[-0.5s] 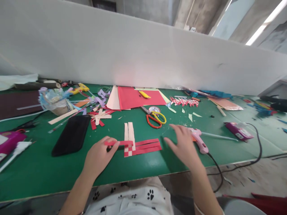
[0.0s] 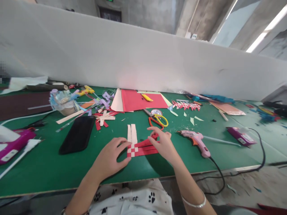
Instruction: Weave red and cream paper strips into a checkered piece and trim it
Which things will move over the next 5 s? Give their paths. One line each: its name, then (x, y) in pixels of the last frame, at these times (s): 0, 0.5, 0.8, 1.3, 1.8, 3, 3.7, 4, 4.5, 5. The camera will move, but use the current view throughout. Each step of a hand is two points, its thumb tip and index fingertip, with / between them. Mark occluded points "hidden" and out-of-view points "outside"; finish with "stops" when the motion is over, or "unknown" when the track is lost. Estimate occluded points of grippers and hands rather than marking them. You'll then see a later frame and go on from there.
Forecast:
right hand: (150, 136)/(147, 131) (157, 140)/(153, 136) (158, 140)/(153, 136) (160, 140)/(154, 138) (160, 140)/(153, 139) (151, 147)/(150, 146) (140, 154)/(141, 147) (153, 149)/(153, 144) (159, 146)/(159, 143) (160, 147)/(159, 142)

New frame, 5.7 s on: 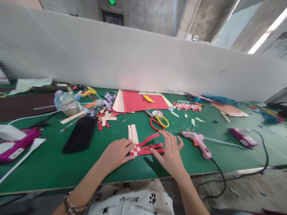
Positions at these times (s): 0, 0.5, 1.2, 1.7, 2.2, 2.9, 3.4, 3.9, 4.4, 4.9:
red and cream woven paper strips: (138, 146) (138, 144) (139, 123) (130, 140) stops
left hand: (133, 156)/(135, 147) (133, 148)/(137, 144) (136, 119)/(133, 123) (126, 137)/(126, 136) (135, 137)/(135, 136) (134, 136)/(134, 138) (132, 133)/(133, 137) (134, 133)/(133, 137) stops
right hand: (154, 146)/(159, 133) (164, 145)/(164, 136) (186, 144)/(186, 137) (201, 142)/(201, 139) (200, 146)/(200, 144) (199, 144)/(199, 142) stops

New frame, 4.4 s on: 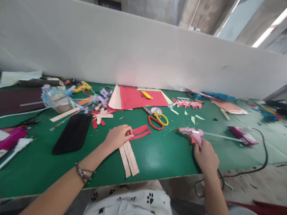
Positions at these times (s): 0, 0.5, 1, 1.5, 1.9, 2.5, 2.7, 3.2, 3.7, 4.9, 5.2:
pink hot glue gun: (194, 134) (194, 134) (194, 134) (193, 134) (193, 134) (193, 134) (194, 134) (182, 126) (146, 127) (144, 126) (147, 125)
left hand: (133, 135)/(130, 136) (133, 134)/(130, 136) (134, 133)/(133, 135) (145, 129)/(148, 128) (145, 129)/(148, 127) (144, 126)/(144, 128) (135, 128)/(135, 131) (110, 135)/(109, 140) (104, 131)/(103, 135) (103, 129)/(101, 132) (103, 129)/(101, 132)
right hand: (197, 143)/(199, 140) (197, 143)/(199, 140) (197, 143)/(198, 141) (197, 143)/(197, 140) (197, 143)/(198, 140) (197, 144)/(198, 139) (195, 143)/(197, 140) (178, 135)/(184, 132) (151, 135)/(153, 127) (150, 134)/(151, 127) (153, 132)/(154, 127)

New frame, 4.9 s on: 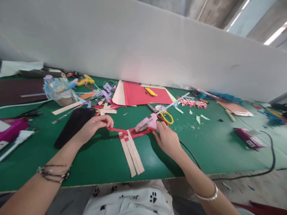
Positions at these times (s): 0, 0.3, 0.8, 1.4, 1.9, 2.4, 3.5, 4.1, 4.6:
pink hot glue gun: (149, 124) (152, 122) (158, 121) (169, 119) (174, 119) (210, 128) (208, 133) stops
left hand: (107, 124)/(105, 128) (107, 124)/(105, 128) (107, 124)/(105, 128) (107, 125)/(105, 128) (107, 124)/(105, 128) (115, 124)/(116, 128) (128, 139)/(131, 127) (128, 139)/(130, 129) (128, 139)/(130, 131)
right hand: (154, 131)/(155, 124) (158, 130)/(158, 125) (163, 129)/(163, 124) (174, 129)/(174, 124) (178, 128)/(179, 123) (205, 133)/(209, 136) (150, 123)/(148, 119) (149, 122)/(146, 121) (147, 121)/(142, 121)

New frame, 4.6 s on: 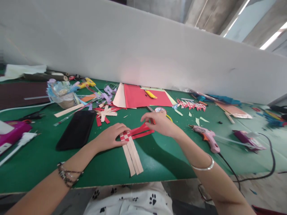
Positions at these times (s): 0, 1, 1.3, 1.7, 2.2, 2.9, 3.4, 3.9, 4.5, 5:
left hand: (128, 141)/(131, 133) (128, 142)/(131, 135) (128, 142)/(130, 136) (128, 142)/(130, 137) (127, 142)/(130, 137) (128, 141)/(132, 139) (125, 141)/(131, 138) (125, 141)/(130, 138) (125, 141)/(131, 137) (128, 141)/(127, 133)
right hand: (148, 124)/(142, 124) (154, 128)/(149, 123) (154, 129)/(148, 124) (154, 129)/(148, 125) (155, 127)/(149, 125) (141, 140)/(135, 137) (138, 145)/(134, 136) (136, 144)/(132, 136) (138, 144)/(132, 135) (140, 140)/(135, 130)

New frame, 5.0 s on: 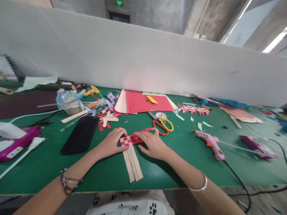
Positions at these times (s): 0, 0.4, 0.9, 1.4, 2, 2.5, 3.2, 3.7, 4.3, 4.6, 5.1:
red and cream woven paper strips: (130, 141) (129, 133) (121, 114) (122, 117) (117, 114) (119, 113) (123, 116) (127, 116) (127, 116) (128, 117) (129, 118)
scissors with orange and yellow handles: (159, 122) (159, 122) (156, 120) (157, 120) (147, 126) (153, 130) (149, 130) (152, 129) stops
left hand: (129, 146)/(127, 138) (128, 136)/(128, 132) (124, 111)/(121, 115) (124, 113)/(121, 118) (116, 110)/(117, 113) (120, 112)/(120, 111) (125, 113)/(123, 113) (127, 115)/(125, 114) (127, 117)/(125, 114) stops
right hand: (140, 145)/(135, 136) (153, 125)/(154, 128) (160, 128)/(159, 123) (160, 125)/(161, 122) (145, 131)/(152, 132) (147, 131)/(153, 135) (147, 134)/(153, 133) (151, 133)/(156, 132) (151, 133)/(157, 133) stops

